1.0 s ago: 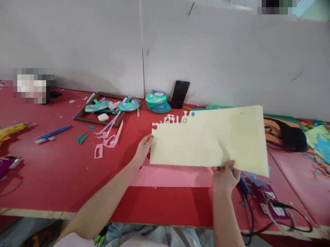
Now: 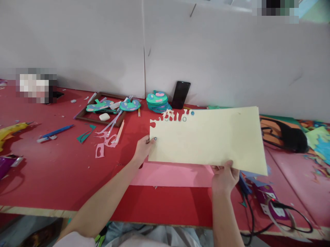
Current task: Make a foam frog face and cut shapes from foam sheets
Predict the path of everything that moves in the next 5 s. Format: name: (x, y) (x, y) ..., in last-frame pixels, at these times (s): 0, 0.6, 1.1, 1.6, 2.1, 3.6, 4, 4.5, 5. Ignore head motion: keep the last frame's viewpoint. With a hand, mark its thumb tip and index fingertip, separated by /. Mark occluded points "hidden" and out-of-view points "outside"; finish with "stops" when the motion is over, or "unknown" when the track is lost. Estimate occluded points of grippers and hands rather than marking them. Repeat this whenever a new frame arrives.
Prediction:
pale yellow foam sheet: (205, 139) (198, 144) (195, 146) stops
peach pen: (120, 132) (120, 132) (120, 132) (120, 132) (120, 132) (163, 146) (164, 145) (167, 142) (162, 146)
left hand: (156, 139)/(156, 140) (155, 144)/(155, 139) (173, 162)/(174, 147) (173, 163)/(175, 150) (161, 149)/(166, 146) (152, 143)/(149, 143) (153, 144)/(152, 148) stops
right hand: (229, 159)/(230, 157) (221, 161)/(220, 161) (221, 162)/(219, 163) (208, 151)/(214, 141) (170, 134)/(167, 137) (168, 143)/(161, 137) (168, 142)/(163, 136) (170, 140)/(167, 131) (166, 145)/(159, 135)

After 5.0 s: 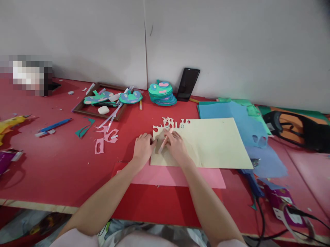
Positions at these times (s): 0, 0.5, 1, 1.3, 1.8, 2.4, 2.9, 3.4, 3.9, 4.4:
peach pen: (164, 142) (170, 139) (175, 127) (175, 127) (175, 126) (173, 127) stops
left hand: (155, 140)/(152, 143) (159, 147)/(164, 138) (160, 148)/(164, 138) stops
right hand: (169, 141)/(162, 130) (170, 133)/(167, 132) (169, 119)/(164, 125) (164, 122)/(167, 127) (165, 122)/(167, 128) (164, 123)/(167, 129) stops

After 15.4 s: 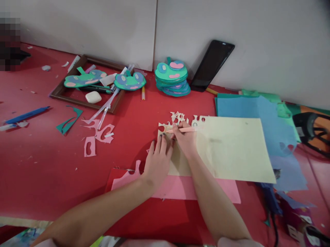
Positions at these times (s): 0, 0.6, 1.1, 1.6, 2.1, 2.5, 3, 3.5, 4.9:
peach pen: (185, 130) (186, 129) (192, 129) (190, 133) (176, 126) (143, 114) (120, 113) (120, 112) (118, 115)
left hand: (164, 154)/(171, 140) (164, 155)/(171, 140) (164, 154)/(172, 140) (167, 151)/(172, 141) (169, 142)/(168, 147) (140, 130)/(136, 132) (121, 126)/(114, 130) (118, 125)/(118, 133) (187, 175)/(191, 172)
right hand: (174, 124)/(176, 132) (176, 125)/(178, 133) (183, 122)/(185, 131) (185, 121)/(181, 119) (170, 129)/(168, 116) (177, 125)/(185, 108) (177, 126)/(180, 111) (179, 126)/(181, 112) (205, 157)/(200, 147)

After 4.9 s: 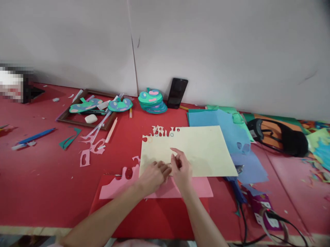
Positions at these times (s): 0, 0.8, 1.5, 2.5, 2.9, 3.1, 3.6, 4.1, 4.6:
pale yellow foam sheet: (185, 152) (183, 143) (183, 142) (180, 139) (189, 144) (190, 148) (187, 152) stops
red and yellow scissors: hidden (199, 157) (198, 154) (209, 164) (256, 170) (247, 169) (194, 159) (175, 149) (178, 147)
left hand: (166, 176)/(169, 173) (163, 160)/(163, 165) (164, 160)/(164, 163) (161, 157)/(162, 160) (169, 164)/(166, 164) (173, 170)/(169, 167) (167, 169)/(169, 171) (165, 169)/(168, 170) (161, 141)/(162, 138)
right hand: (174, 156)/(171, 150) (193, 169)/(191, 164) (193, 155)/(200, 156) (211, 170)/(208, 172) (245, 182)/(239, 180) (228, 180)/(232, 172) (184, 161)/(192, 164) (174, 152)/(180, 156) (176, 151)/(182, 155)

